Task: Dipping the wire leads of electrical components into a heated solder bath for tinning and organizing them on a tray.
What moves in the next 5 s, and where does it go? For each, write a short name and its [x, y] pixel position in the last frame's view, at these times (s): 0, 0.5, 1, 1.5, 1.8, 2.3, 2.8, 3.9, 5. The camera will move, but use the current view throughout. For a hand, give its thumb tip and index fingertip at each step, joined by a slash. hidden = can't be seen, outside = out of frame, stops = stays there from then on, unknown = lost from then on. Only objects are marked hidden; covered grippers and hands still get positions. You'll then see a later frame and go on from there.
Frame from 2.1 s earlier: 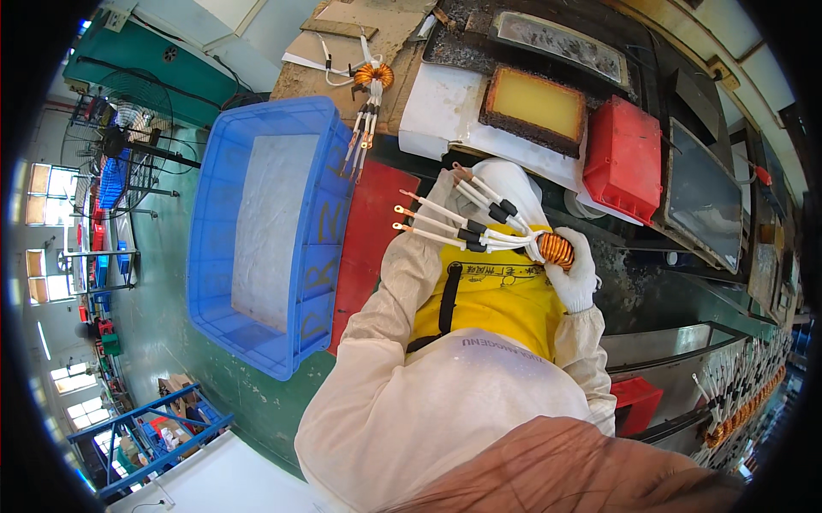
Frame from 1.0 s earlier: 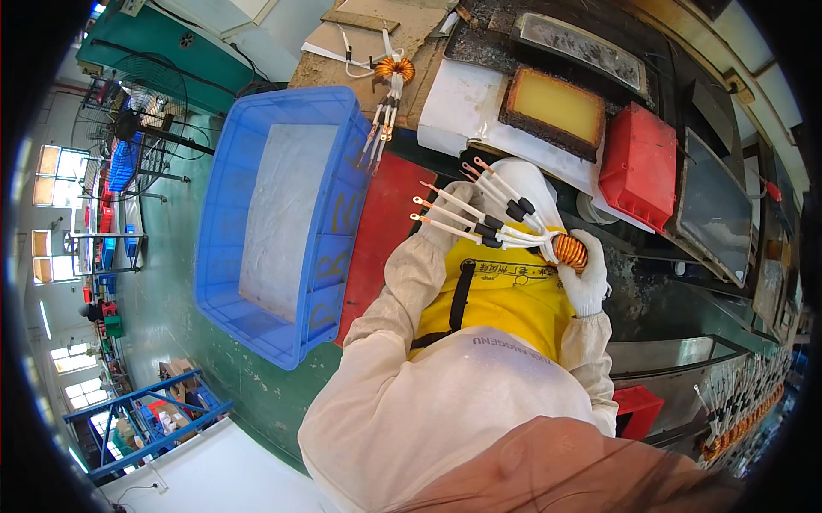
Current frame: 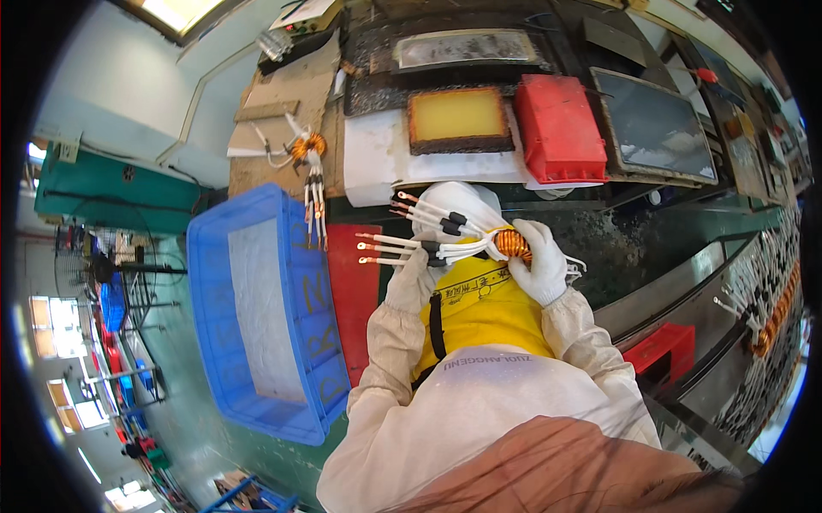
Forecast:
copper toroidal coil with white wire leads: [511, 244] [527, 231] [578, 127] [574, 120] [570, 114] [570, 109] [570, 108] stops
left hand: [418, 250]/[431, 235] [418, 248]/[432, 227] [440, 252]/[455, 233] [551, 149]/[551, 106] [545, 114]/[545, 95] [543, 110]/[541, 100] [545, 108]/[544, 97] [542, 105]/[540, 99] [542, 105]/[538, 100]
right hand: [520, 257]/[520, 222] [534, 245]/[534, 208] [585, 140]/[582, 105] [581, 134]/[575, 99] [577, 127]/[572, 92] [576, 122]/[569, 88] [579, 121]/[571, 88] [578, 121]/[570, 88] [575, 116]/[565, 84]

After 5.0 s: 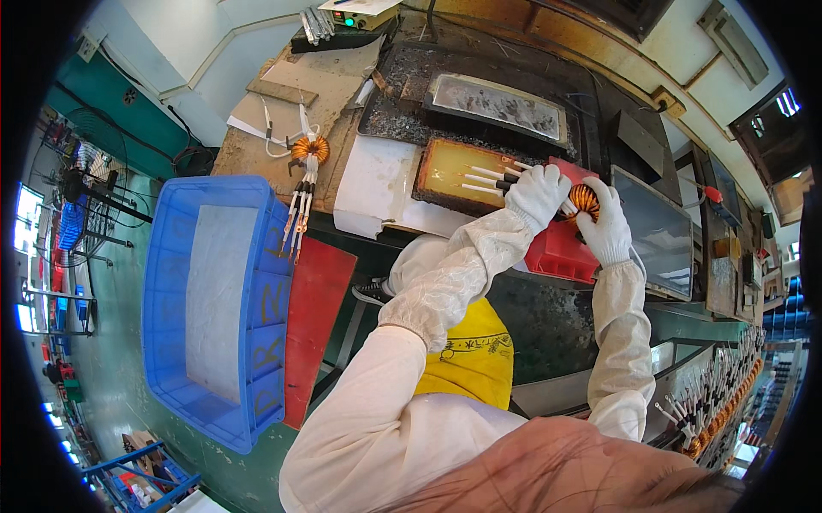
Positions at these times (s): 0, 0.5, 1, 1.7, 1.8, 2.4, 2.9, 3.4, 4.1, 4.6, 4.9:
copper toroidal coil with white wire leads: [582, 199] [582, 195] [573, 191] [589, 209] [594, 212] [611, 179] [600, 161] stops
left hand: [557, 191]/[555, 185] [556, 190]/[555, 183] [548, 188]/[550, 179] [564, 201]/[571, 188] [570, 209]/[582, 192] [586, 179]/[598, 182] [580, 163]/[600, 170] [576, 160]/[598, 166] [583, 165]/[603, 167] stops
right hand: [586, 214]/[589, 181] [586, 209]/[588, 177] [579, 206]/[579, 173] [591, 225]/[599, 193] [592, 226]/[602, 194] [609, 188]/[623, 161] [599, 166]/[616, 146] [594, 163]/[611, 144] [603, 161]/[616, 146] stops

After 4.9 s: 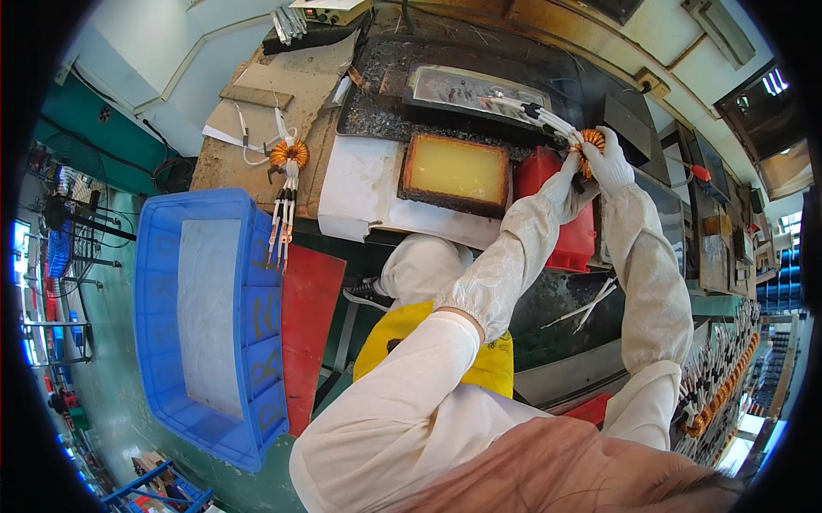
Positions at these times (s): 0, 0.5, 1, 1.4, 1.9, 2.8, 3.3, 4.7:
copper toroidal coil with white wire leads: [590, 142] [587, 141] [585, 142] [585, 142] [584, 140] [590, 144] [598, 169] [596, 204]
left hand: [573, 152]/[592, 153] [569, 151]/[590, 154] [569, 152]/[592, 156] [571, 152]/[592, 156] [569, 151]/[592, 156] [573, 153]/[595, 160] [585, 174]/[597, 178] [588, 210]/[598, 196]
right hand: [587, 142]/[599, 127] [585, 143]/[597, 125] [586, 146]/[598, 123] [586, 147]/[599, 123] [584, 147]/[597, 121] [589, 152]/[602, 126] [597, 191]/[615, 157] [624, 209]/[642, 195]

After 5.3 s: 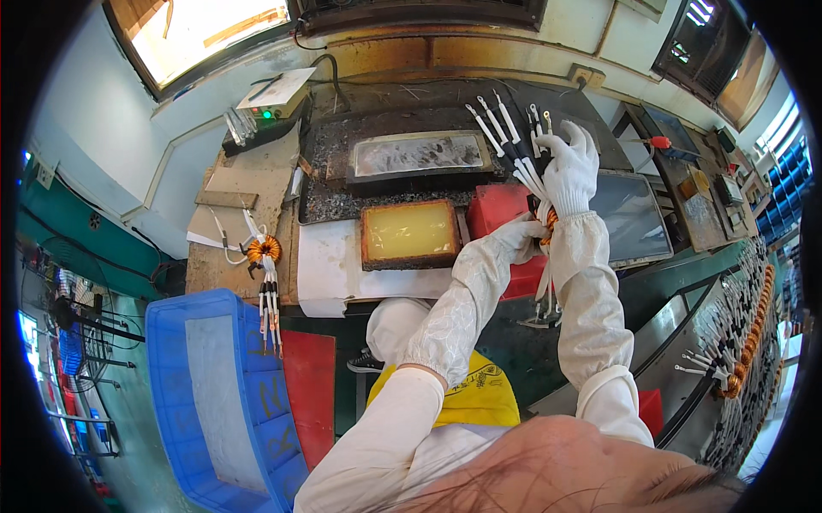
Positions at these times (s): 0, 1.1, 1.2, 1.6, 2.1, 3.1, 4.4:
copper toroidal coil with white wire leads: [550, 221] [552, 217] [551, 219] [549, 222] [544, 221] [544, 224] [634, 276]
right hand: [559, 157]/[546, 137] [540, 146]/[548, 133] [542, 142]/[547, 132] [512, 161]/[520, 122] [504, 169]/[518, 123] [531, 144]/[536, 136] [643, 283]/[642, 256]

